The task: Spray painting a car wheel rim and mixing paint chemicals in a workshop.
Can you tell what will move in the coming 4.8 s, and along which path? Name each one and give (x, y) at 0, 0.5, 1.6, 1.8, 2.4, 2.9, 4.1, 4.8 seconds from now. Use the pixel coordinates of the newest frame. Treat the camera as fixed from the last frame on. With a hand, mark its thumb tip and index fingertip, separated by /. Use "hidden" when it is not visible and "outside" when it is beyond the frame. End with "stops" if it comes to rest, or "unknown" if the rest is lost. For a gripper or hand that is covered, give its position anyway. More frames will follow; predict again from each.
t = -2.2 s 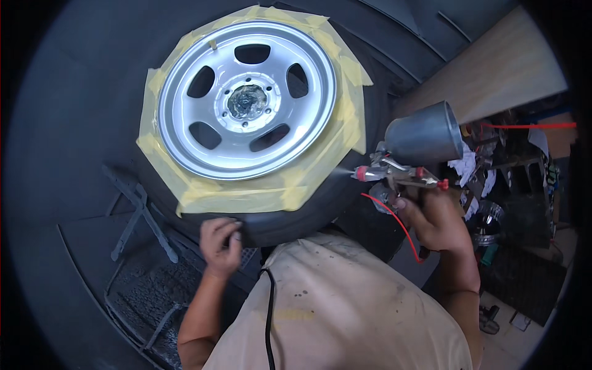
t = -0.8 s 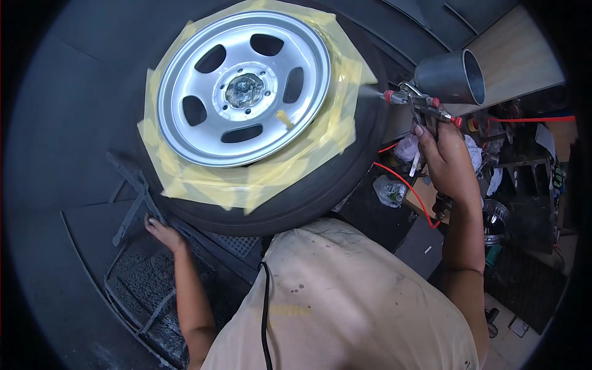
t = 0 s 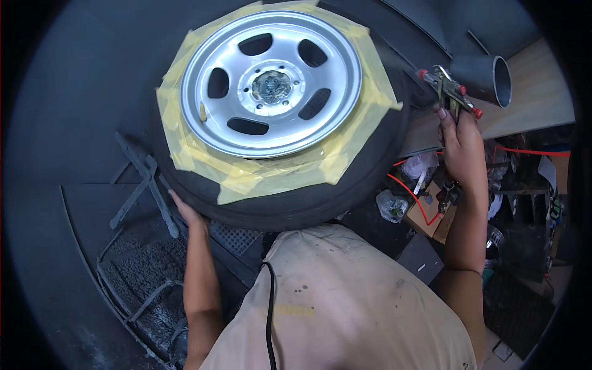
silver wheel with masked tire: (271, 89) (283, 100) (272, 100) (262, 97) (226, 80) (182, 87) (126, 88) (104, 93)
metal paint spray gun with cup: (453, 87) (372, 121) (360, 135) (344, 102) (238, 41) (225, 66) (136, 73) (104, 87)
left hand: (170, 190)/(185, 179) (155, 140)/(164, 139) (162, 171)/(170, 168) (168, 183)/(173, 176) (196, 217)/(200, 214) (134, 168)/(131, 158) (115, 158)/(116, 151) (90, 147)/(90, 142)
right hand: (442, 114)/(443, 122) (367, 157)/(368, 156) (360, 163)/(366, 160) (338, 139)/(343, 133) (232, 72)/(244, 76) (219, 89)/(232, 90) (132, 90)/(138, 89) (101, 98)/(106, 94)

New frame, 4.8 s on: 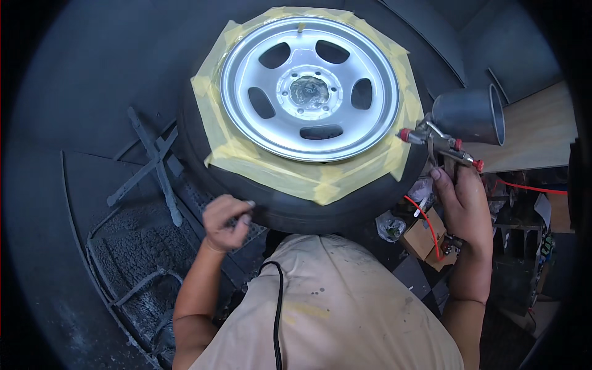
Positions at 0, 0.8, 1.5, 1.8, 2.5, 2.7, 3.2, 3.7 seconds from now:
silver wheel with masked tire: (309, 93) (214, 75) (171, 50) (165, 55) (148, 44) (146, 45) (140, 47) (136, 49)
metal paint spray gun with cup: (441, 141) (316, 100) outside (195, 12) (141, 25) (138, 38) (125, 41) (129, 22)
left hand: (248, 219)/(254, 209) (174, 171)/(176, 166) (134, 136)/(136, 131) (125, 124)/(127, 119) (126, 109)/(127, 105) (119, 98)/(120, 95) (126, 99)/(127, 96) (117, 89)/(117, 86)
right hand: (440, 170)/(439, 161) (307, 127)/(317, 130) (193, 18)/(205, 19) (187, 32)/(196, 33) (136, 40)/(140, 41) (133, 50)/(135, 52) (122, 51)/(126, 51) (128, 31)/(132, 31)

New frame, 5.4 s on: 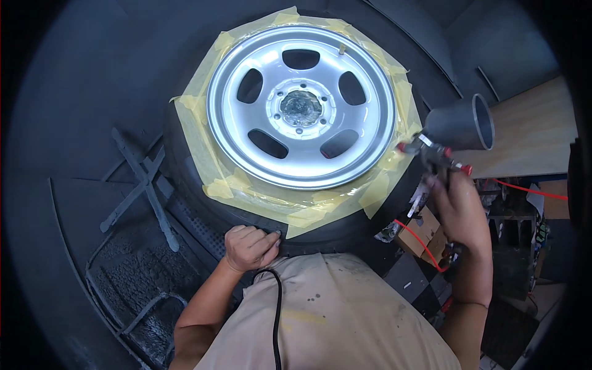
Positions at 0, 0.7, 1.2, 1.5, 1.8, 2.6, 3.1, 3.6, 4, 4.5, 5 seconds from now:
silver wheel with masked tire: hidden (303, 109) (305, 110) (307, 110) (309, 110) (325, 124) (340, 139) (359, 168) (362, 173) (353, 171) (361, 179)
metal paint spray gun with cup: (437, 150) (435, 122) (466, 160) (454, 177) (477, 123) (462, 220) (461, 220) (480, 204) (466, 162) (475, 154) (452, 210)
right hand: (431, 182)/(433, 183) (426, 161)/(427, 161) (452, 197)/(452, 194) (445, 207)/(447, 211) (462, 159)/(462, 160) (448, 228)/(444, 221) (448, 232)/(443, 224) (466, 218)/(462, 209) (453, 188)/(453, 184) (456, 174)/(457, 174) (443, 228)/(445, 222)

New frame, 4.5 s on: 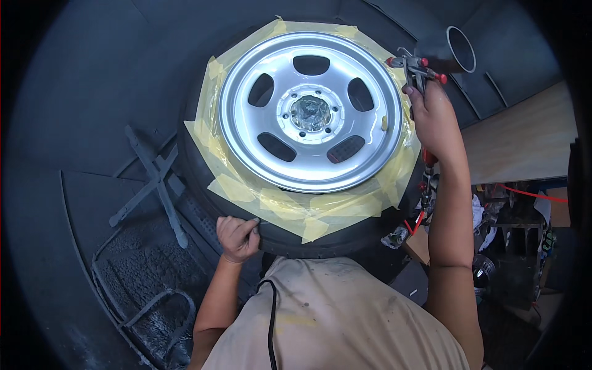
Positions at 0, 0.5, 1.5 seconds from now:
silver wheel with masked tire: (310, 115) (325, 132) (379, 197)
metal paint spray gun with cup: (420, 65) (401, 111) (482, 205)
left hand: (254, 228)/(256, 220) (226, 213)/(229, 205) (319, 283)/(323, 278)
right hand: (406, 89)/(413, 97) (401, 141)/(407, 144) (467, 229)/(468, 229)

